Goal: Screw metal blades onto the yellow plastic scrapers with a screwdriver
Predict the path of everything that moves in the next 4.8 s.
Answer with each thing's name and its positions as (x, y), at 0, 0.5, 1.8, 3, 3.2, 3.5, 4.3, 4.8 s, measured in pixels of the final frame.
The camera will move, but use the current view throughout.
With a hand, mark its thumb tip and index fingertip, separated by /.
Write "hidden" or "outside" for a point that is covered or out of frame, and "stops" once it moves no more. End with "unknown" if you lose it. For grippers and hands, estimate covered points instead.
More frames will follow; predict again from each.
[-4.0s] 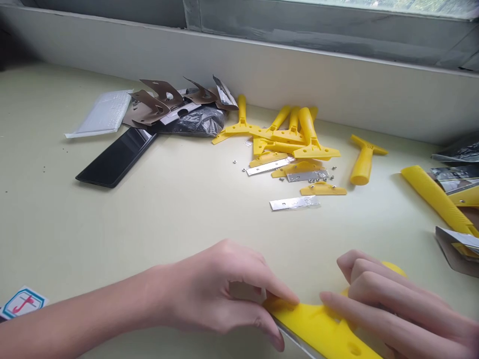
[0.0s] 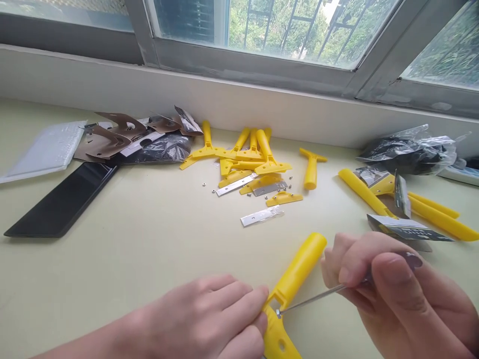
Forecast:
yellow scraper with metal blade: (288, 287) (287, 289) (282, 275) (275, 268) (274, 268) (273, 267) (265, 263) (265, 264)
small screwdriver: (352, 284) (352, 304) (331, 207) (321, 193) (321, 194) (337, 194) (320, 248) (318, 253)
small silver screw: hidden hidden hidden hidden (289, 185) (295, 180) (247, 239) (245, 242)
left hand: (261, 327)/(264, 333) (266, 329)/(276, 333) (247, 316)/(265, 304) (255, 262)/(253, 261) (255, 261)/(252, 263) (255, 261)/(251, 261) (254, 256)/(252, 254) (255, 254)/(253, 255)
right hand: (378, 256)/(350, 287) (373, 281)/(352, 318) (330, 210)/(325, 208) (319, 196)/(316, 194) (320, 196)/(316, 194) (341, 195)/(335, 193) (334, 248)/(318, 247) (325, 254)/(311, 255)

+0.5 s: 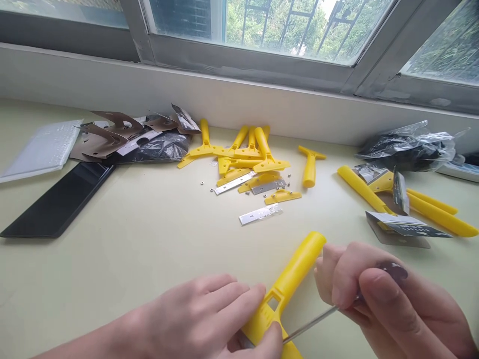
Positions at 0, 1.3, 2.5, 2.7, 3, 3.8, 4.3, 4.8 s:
yellow scraper with metal blade: (284, 287) (279, 274) (272, 266) (272, 267) (270, 265) (262, 262) stops
small screwdriver: (348, 302) (329, 205) (319, 191) (319, 192) (335, 192) (317, 246) (315, 251) (308, 264)
small silver screw: hidden hidden hidden (287, 183) (293, 178) (245, 238) (242, 241) (240, 242)
left hand: (263, 328)/(273, 331) (245, 315)/(262, 302) (252, 261)/(251, 260) (252, 260)/(250, 261) (252, 260)/(248, 260) (251, 255)/(250, 253) stops
right hand: (370, 279)/(348, 316) (328, 208)/(323, 205) (317, 193)/(314, 192) (318, 194)/(314, 192) (338, 193)/(332, 190) (331, 245)/(315, 245) (322, 252)/(308, 253) (288, 254)/(288, 266)

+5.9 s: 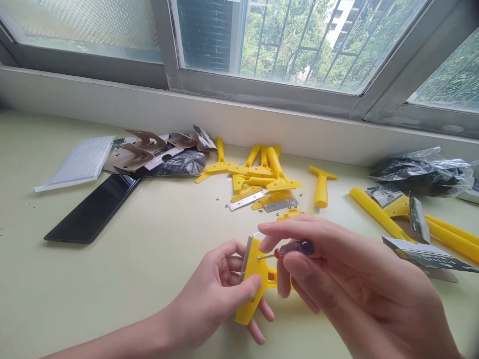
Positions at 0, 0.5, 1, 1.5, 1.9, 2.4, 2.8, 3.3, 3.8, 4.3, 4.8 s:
small screwdriver: (288, 249) (287, 248) (288, 262) (303, 269) (289, 272) (294, 303) (310, 274) (307, 273) (305, 278) (297, 278) (297, 275)
right hand: (289, 263)/(267, 238) (309, 264)/(288, 230) (293, 282)/(279, 266) (294, 282)/(286, 275) (287, 295)/(301, 276) (300, 322)/(299, 312) (307, 289)/(325, 270) (313, 303)/(323, 277) (300, 299)/(307, 284) (310, 299)/(288, 270) (322, 290)/(285, 260)

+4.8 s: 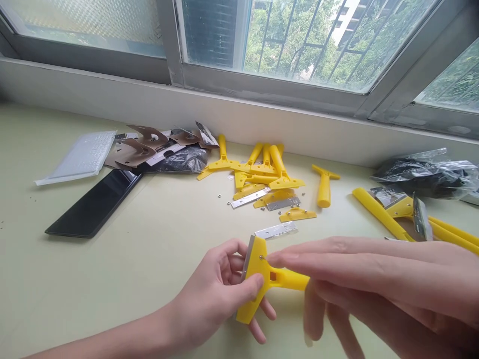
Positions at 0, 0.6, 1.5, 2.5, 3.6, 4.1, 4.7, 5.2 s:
yellow scraper with metal blade: (280, 278) (274, 273) (271, 275) (275, 276) (277, 276) (280, 275) (279, 273) (273, 278)
small screwdriver: (303, 274) (299, 270) (293, 268) (300, 274) (298, 273) (297, 253) (309, 262) (304, 288)
right hand: (330, 290)/(291, 259) (300, 287)/(273, 249) (314, 297)/(291, 273) (314, 297)/(286, 267) (299, 292)/(285, 269) (314, 265)/(298, 247) (313, 279)/(292, 237) (292, 312)/(296, 286)

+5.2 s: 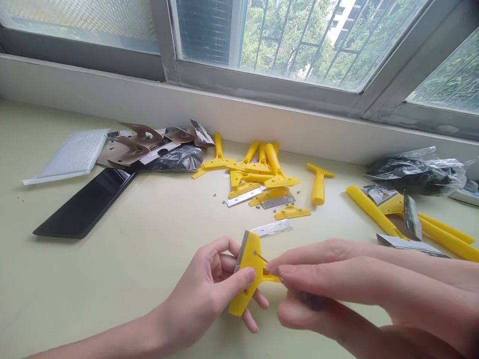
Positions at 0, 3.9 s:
small silver screw: (254, 252) (267, 294)
left hand: (269, 268)/(249, 274) (260, 318)/(287, 352)

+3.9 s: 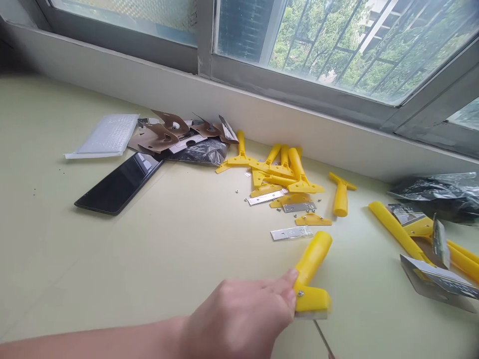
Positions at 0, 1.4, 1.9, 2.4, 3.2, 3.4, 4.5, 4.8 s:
yellow scraper with metal blade: (307, 276) (323, 290) (326, 300) (336, 304) (337, 314) (330, 312) hidden hidden
small screwdriver: hidden hidden (390, 268) (367, 243) (344, 218) (346, 220) (362, 234) (370, 225)
small silver screw: (301, 294) (307, 304) (308, 327) (324, 336) (310, 333) (305, 335) hidden hidden
yellow plastic clamp plate: (321, 218) (321, 218) (321, 218) (321, 218) (325, 211) (324, 214) (352, 231) (352, 231)
left hand: (298, 317)/(320, 354) (291, 321)/(310, 347) (276, 307)/(297, 332) (267, 283)/(291, 295) (291, 303)/(314, 294) (290, 310)/(317, 309) unknown

